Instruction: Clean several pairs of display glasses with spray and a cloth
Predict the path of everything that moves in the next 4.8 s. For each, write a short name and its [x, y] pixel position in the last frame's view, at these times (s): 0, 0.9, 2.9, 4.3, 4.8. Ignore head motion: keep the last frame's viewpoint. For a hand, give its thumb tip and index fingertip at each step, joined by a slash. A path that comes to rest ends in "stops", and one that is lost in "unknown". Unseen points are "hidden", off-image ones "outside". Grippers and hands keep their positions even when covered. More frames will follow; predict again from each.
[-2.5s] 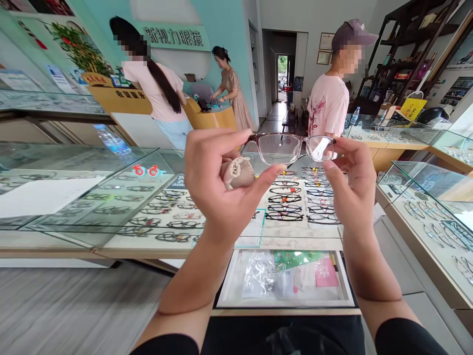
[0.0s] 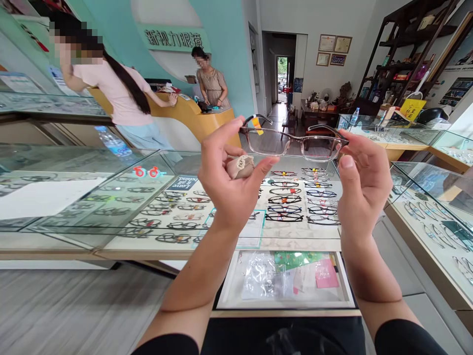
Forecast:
brown clear-rimmed glasses with yellow tag: [294, 142] [300, 150] [322, 193] [246, 197] [244, 188]
beige cleaning cloth: [239, 167] [248, 170] [262, 208] [86, 165] [103, 178]
left hand: [280, 159]/[243, 126] [287, 169]/[254, 128] [282, 152]/[286, 161] outside unknown
right hand: [342, 160]/[342, 134] [354, 153]/[340, 145] [300, 190]/[297, 174] [245, 204]/[250, 198] [244, 195]/[249, 189]

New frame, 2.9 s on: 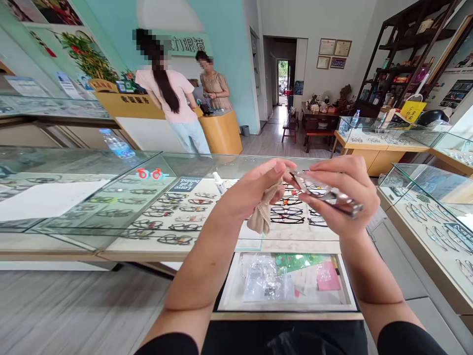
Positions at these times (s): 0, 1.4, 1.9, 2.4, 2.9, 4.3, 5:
brown clear-rimmed glasses with yellow tag: [324, 194] [247, 198] [246, 189] hidden hidden hidden hidden
beige cleaning cloth: [264, 209] [95, 167] [112, 180] [163, 192] [273, 204] [279, 221] [267, 215]
black glasses with red temple tips: hidden hidden [230, 188] [250, 183] [316, 204] [301, 178] [299, 183]
left hand: [284, 154]/[287, 163] outside/[20, 99] outside/[52, 117] [104, 109]/[165, 144] [294, 163]/[283, 179] [302, 202]/[291, 201] [274, 197]/[266, 201]
right hand: [301, 192]/[299, 176] [246, 205]/[251, 199] [245, 196]/[250, 190] [282, 183]/[276, 182] [312, 197]/[308, 196] [300, 198]/[299, 200] [309, 206]/[310, 208]

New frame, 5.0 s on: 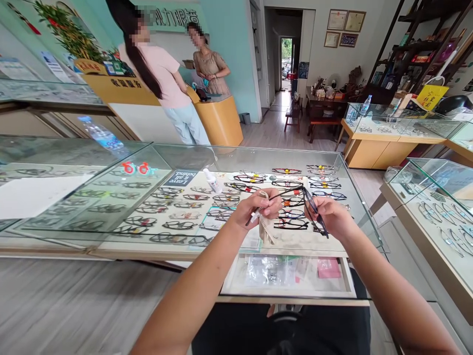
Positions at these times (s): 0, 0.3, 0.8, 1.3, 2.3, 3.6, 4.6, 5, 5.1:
beige cleaning cloth: [265, 223] [267, 215] [283, 230] [280, 223] [271, 212] [178, 178] [174, 199] stops
black glasses with red temple tips: [310, 207] [321, 199] [323, 195] [319, 191] [301, 201] hidden hidden [316, 191] [320, 191]
small white spray bottle: [211, 180] [211, 180] [211, 180] [211, 180] [211, 180] [211, 180] [213, 176] [208, 169] [208, 167]
left hand: [273, 202]/[265, 204] [268, 177]/[273, 197] [307, 209]/[297, 211] [294, 195]/[285, 202] [267, 177]/[266, 176] [199, 162]/[200, 170] [224, 176]/[214, 173] [217, 170]/[214, 168] [216, 167]/[213, 164]
right hand: [315, 211]/[317, 214] [317, 203]/[318, 205] [316, 200]/[311, 200] [317, 196]/[315, 196] [302, 207]/[300, 210] [315, 198]/[314, 196] [312, 199]/[314, 200] stops

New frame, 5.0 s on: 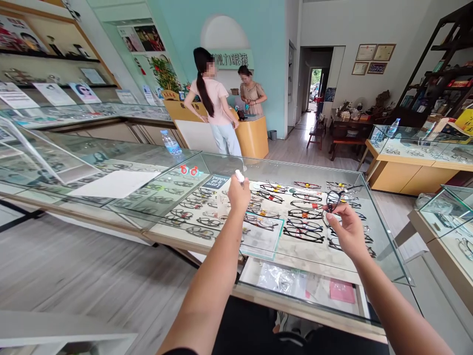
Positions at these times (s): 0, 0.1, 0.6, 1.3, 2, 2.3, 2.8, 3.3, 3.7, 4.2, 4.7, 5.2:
beige cleaning cloth: [224, 193] [224, 193] [224, 193] [224, 193] [224, 193] [224, 193] [224, 193] [224, 193] [221, 195] [217, 196] [214, 198] [206, 196]
black glasses with red temple tips: [334, 201] [336, 202] [334, 210] [322, 227] [321, 231] [331, 222] [332, 222] [332, 220] [331, 220] [332, 219] stops
small white spray bottle: [240, 177] [241, 175] [285, 203] [291, 220] [301, 227] [307, 235] [286, 206] [250, 191] [237, 186] [239, 190] stops
left hand: [246, 179]/[244, 177] [246, 176]/[244, 174] [290, 201]/[287, 211] [287, 200]/[295, 233] [309, 225]/[303, 238] [320, 239]/[300, 242] [282, 199]/[285, 211] unknown
right hand: [327, 213]/[330, 214] [327, 212]/[331, 213] [326, 219]/[329, 222] [319, 231]/[324, 234] [320, 233]/[322, 236] [331, 223]/[333, 226] [331, 222]/[335, 226] [331, 220]/[335, 223] [331, 221]/[335, 222] [333, 222]/[336, 223] [332, 221]/[337, 222] [333, 218]/[340, 220]

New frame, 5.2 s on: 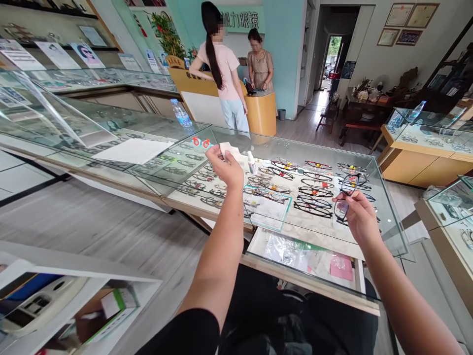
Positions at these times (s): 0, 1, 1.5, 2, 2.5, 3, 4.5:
beige cleaning cloth: [234, 155] [334, 149] [374, 176] [350, 195] [352, 192] [350, 196] [335, 190]
black glasses with red temple tips: [345, 196] [397, 143] [425, 134] [402, 149] [408, 153] [403, 154] [380, 148]
left hand: [224, 155]/[218, 144] [302, 119]/[292, 118] [389, 143]/[353, 134] [377, 166]/[353, 147] [400, 176]/[365, 185] [399, 184]/[365, 170] [383, 181]/[348, 174]
right hand: [345, 196]/[350, 199] [397, 144]/[398, 153] [441, 133]/[413, 145] [415, 149]/[393, 159] [415, 156]/[398, 161] [408, 158]/[390, 163] [393, 149]/[370, 160]

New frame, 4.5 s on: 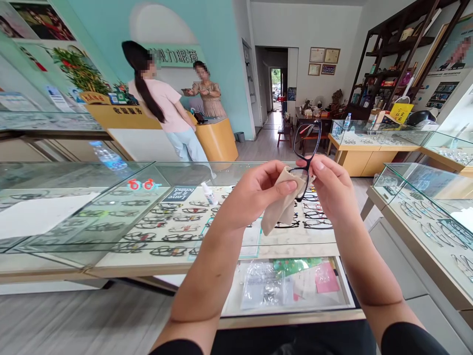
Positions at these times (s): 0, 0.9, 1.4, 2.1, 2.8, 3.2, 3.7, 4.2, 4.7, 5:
beige cleaning cloth: [279, 202] [298, 198] [300, 198] [287, 204] [289, 205] [287, 206] [286, 206] [284, 201] [285, 201] [291, 197]
left hand: [309, 186]/[289, 185] [319, 194]/[311, 185] [329, 197]/[311, 186] [324, 196]/[305, 192] [321, 187]/[301, 191] [307, 171]/[292, 194] [298, 166]/[298, 185] [302, 167]/[297, 185] [313, 177]/[306, 175] [319, 193]/[307, 181]
right hand: [311, 160]/[303, 170] [314, 155]/[305, 166] [314, 154]/[306, 170] [313, 160]/[304, 175] [318, 171]/[300, 176] [316, 176]/[294, 179] [314, 169]/[298, 177] [310, 171]/[295, 174] [309, 166]/[299, 178] [307, 164]/[300, 175]

